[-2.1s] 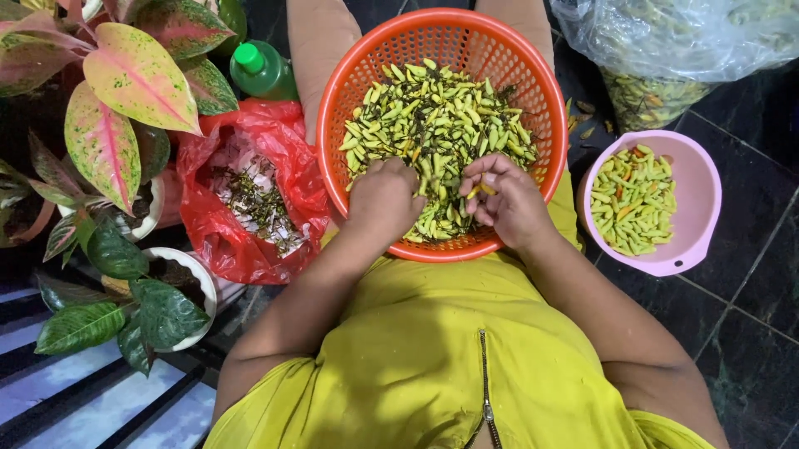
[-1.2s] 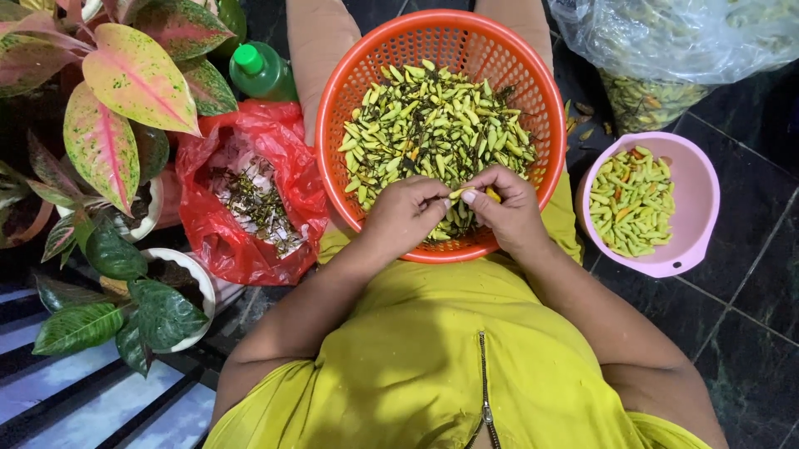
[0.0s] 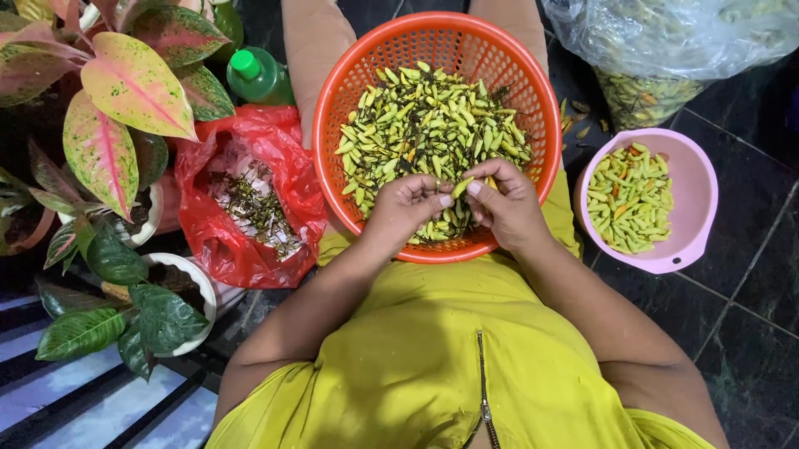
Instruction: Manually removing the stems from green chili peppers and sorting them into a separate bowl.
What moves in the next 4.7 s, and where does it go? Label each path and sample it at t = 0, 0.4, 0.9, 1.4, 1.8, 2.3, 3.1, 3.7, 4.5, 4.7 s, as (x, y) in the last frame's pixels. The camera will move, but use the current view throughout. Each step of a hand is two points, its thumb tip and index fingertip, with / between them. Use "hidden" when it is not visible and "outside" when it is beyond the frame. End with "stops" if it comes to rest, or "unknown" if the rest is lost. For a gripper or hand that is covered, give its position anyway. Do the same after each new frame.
orange plastic colander: (437, 137) (437, 137) (437, 137) (437, 137) (437, 137) (435, 145) (430, 145) (434, 146) (421, 165) (420, 165)
pink plastic bowl: (648, 201) (648, 201) (648, 201) (648, 201) (648, 201) (648, 201) (648, 201) (648, 201) (693, 194) (697, 197)
handful of green chili peppers: (477, 187) (476, 187) (473, 201) (659, 192) hidden hidden hidden hidden hidden hidden
left hand: (449, 197)/(449, 186) (450, 199)/(453, 193) (456, 204)/(459, 201) (397, 196)/(413, 182) (412, 201)/(413, 182) (363, 179)/(363, 155) (440, 180)/(422, 135) (361, 134)/(333, 78) (351, 135)/(307, 85) (353, 132)/(308, 82)
right hand: (471, 184)/(468, 175) (473, 183)/(469, 178) (478, 189)/(469, 188) (666, 193)/(670, 174) (607, 255)/(618, 233) unknown

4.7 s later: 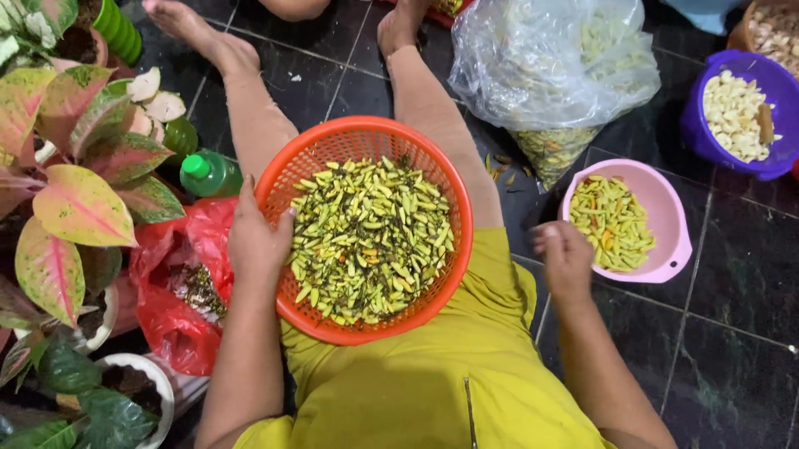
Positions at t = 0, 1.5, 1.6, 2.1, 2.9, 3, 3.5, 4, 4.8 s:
orange plastic colander: (362, 231) (312, 237) (314, 240) (310, 235) (308, 229) (309, 232) (319, 227) (348, 221) (457, 149)
pink plastic bowl: (624, 221) (624, 221) (624, 221) (624, 221) (643, 225) (655, 229) (663, 233) stops
left hand: (295, 212)/(250, 176) (243, 230)/(193, 206) (247, 231)/(195, 209) (249, 230)/(197, 208) (249, 227)/(198, 205) (249, 227)/(199, 205) (248, 227)/(201, 202) (268, 218)/(224, 188) (148, 234)/(120, 207)
right hand: (547, 230)/(537, 228) (437, 127)/(443, 113) (486, 167)/(494, 158) (516, 206)/(524, 202) (532, 212)/(540, 206) (544, 207)/(554, 201) (543, 203)/(550, 195) (425, 217)/(446, 163) (570, 235)/(558, 222)

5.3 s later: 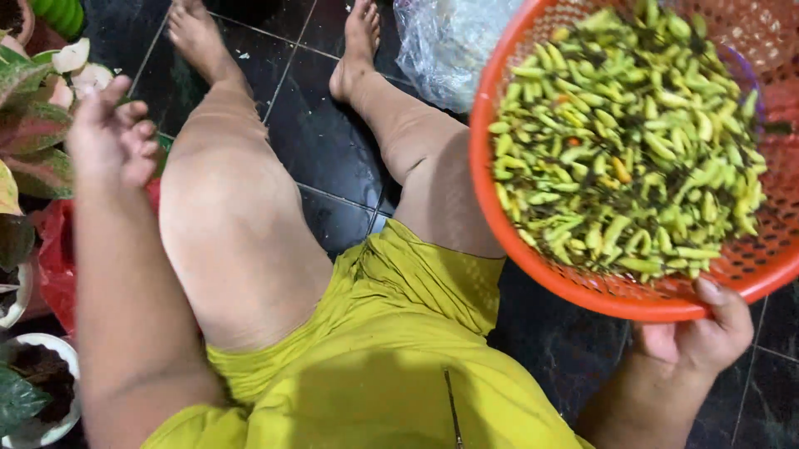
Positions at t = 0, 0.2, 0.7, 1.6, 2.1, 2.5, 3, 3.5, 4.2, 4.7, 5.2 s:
orange plastic colander: (649, 143) (665, 123) (669, 127) (666, 131) (384, 126) (308, 195) (314, 194) (276, 200) (277, 198) (279, 199) (294, 197)
pink plastic bowl: (636, 200) (636, 200) (636, 200) (636, 200) (636, 200) (636, 200) (636, 200) (629, 201) (591, 162) (549, 185) (521, 194)
left hand: (108, 90)/(126, 82) (66, 117)/(113, 110) (79, 174)/(144, 172) (36, 271)/(52, 258) (72, 260)/(63, 241) (164, 200)/(165, 179) (293, 270)/(288, 239) (296, 271)/(296, 261) (309, 270)/(310, 260) (283, 260)/(281, 240) (219, 216)/(153, 157)
right hand: (704, 286)/(729, 218) (718, 274)/(736, 205) (722, 266)/(751, 195) (742, 267)/(740, 232) (484, 211)/(470, 180) (381, 209)/(397, 202) (439, 237)/(440, 229) (569, 230)/(590, 214) (534, 202)/(538, 195) (525, 227)/(527, 208) (402, 249)/(396, 222)

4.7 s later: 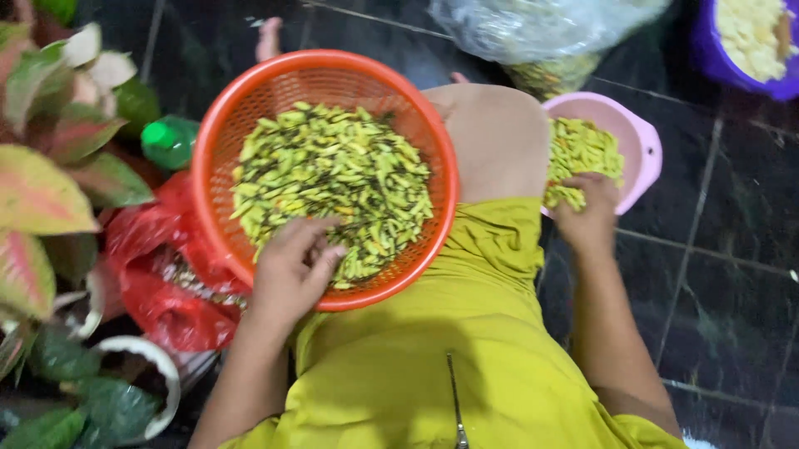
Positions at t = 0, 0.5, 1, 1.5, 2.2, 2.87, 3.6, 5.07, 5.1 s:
orange plastic colander: (325, 180) (335, 177) (343, 181) (338, 175) stops
handful of green chili peppers: hidden hidden hidden (367, 204) (405, 184) (397, 196) (397, 189) (432, 205) (431, 208)
left hand: (337, 244)/(335, 223) (262, 200)/(195, 135) (357, 171)/(371, 162) (361, 201)/(370, 193) (363, 192)/(365, 185) (380, 197)/(381, 192) (373, 194)/(381, 173) (364, 200)/(369, 197) (364, 199)/(369, 193)
right hand: (562, 200)/(565, 181) (448, 227)/(441, 200) (468, 207)/(467, 190) (417, 201)/(405, 181) (406, 186)/(401, 175) (397, 198)/(391, 189) (388, 193)/(389, 174) (431, 190)/(424, 177) (425, 194)/(421, 180)

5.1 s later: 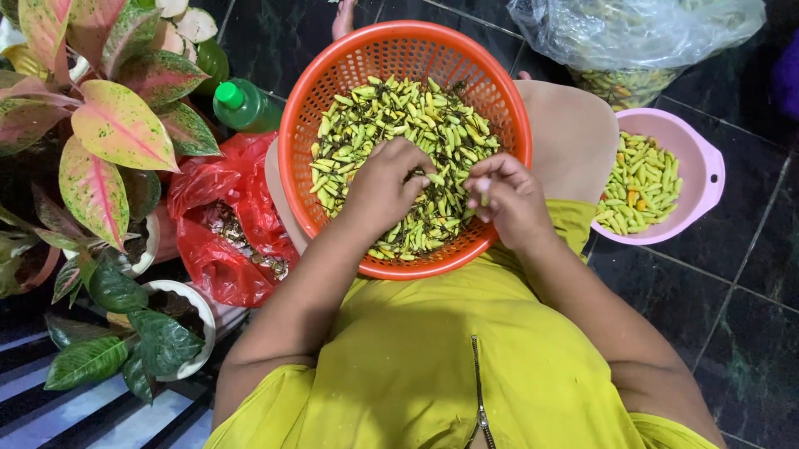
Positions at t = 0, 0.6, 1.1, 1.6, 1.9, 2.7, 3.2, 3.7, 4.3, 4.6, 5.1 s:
handful of green chili peppers: (484, 198) (489, 189) (486, 185) (477, 193) (471, 201) (495, 197) (483, 207) (472, 186) (469, 192) (464, 207) (469, 190)
left hand: (422, 179)/(428, 174) (430, 172)/(433, 167) (431, 173)/(429, 162) (440, 179)/(441, 173) (440, 185)/(444, 182) (429, 204)/(420, 187) (420, 172)/(421, 169) (424, 173)/(425, 168) (436, 182)/(435, 180) (432, 181)/(432, 178) (436, 176)/(435, 170)
right hand: (481, 183)/(478, 170) (467, 181)/(467, 171) (470, 188)/(463, 164) (450, 192)/(451, 184) (450, 199)/(445, 195) (509, 188)/(489, 184) (473, 192)/(467, 186) (453, 185)/(456, 173) (445, 189)/(449, 186) (450, 182)/(453, 186) (447, 190)/(447, 188)

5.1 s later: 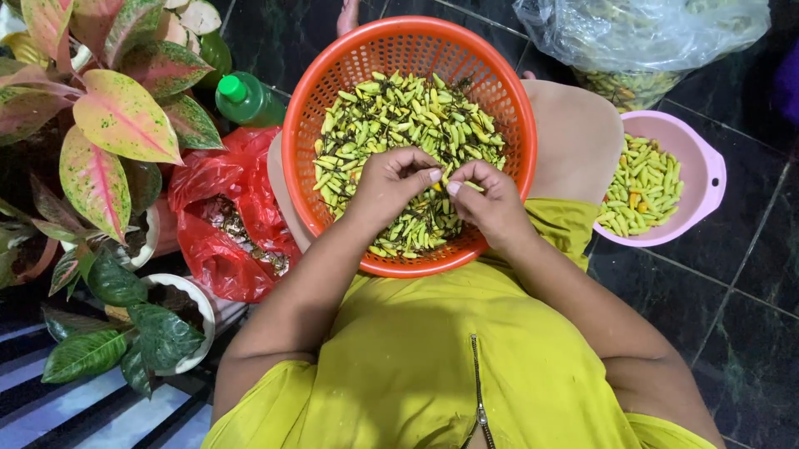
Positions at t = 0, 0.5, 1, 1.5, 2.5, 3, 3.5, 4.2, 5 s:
handful of green chili peppers: (473, 187) (475, 186) (469, 200) (484, 190) (467, 199) (464, 204) (480, 185) (474, 202) (646, 180)
yellow-orange chili pepper: hidden hidden (434, 214) (440, 198) (436, 197) (443, 186) (453, 180) (459, 182) hidden
left hand: (441, 172)/(440, 166) (442, 176)/(438, 177) (447, 199)/(444, 197) (448, 187)/(444, 183) (438, 179)/(441, 174) (438, 169)/(440, 162) (442, 174)/(444, 168) (446, 181)/(445, 180) (448, 198)/(466, 159)
right hand: (452, 187)/(451, 186) (450, 186)/(451, 184) (454, 209)/(450, 207) (458, 188)/(462, 180) (454, 178)/(457, 175) (458, 181)/(451, 180) (453, 183)/(458, 177) (467, 172)/(465, 183) (642, 179)/(639, 169)

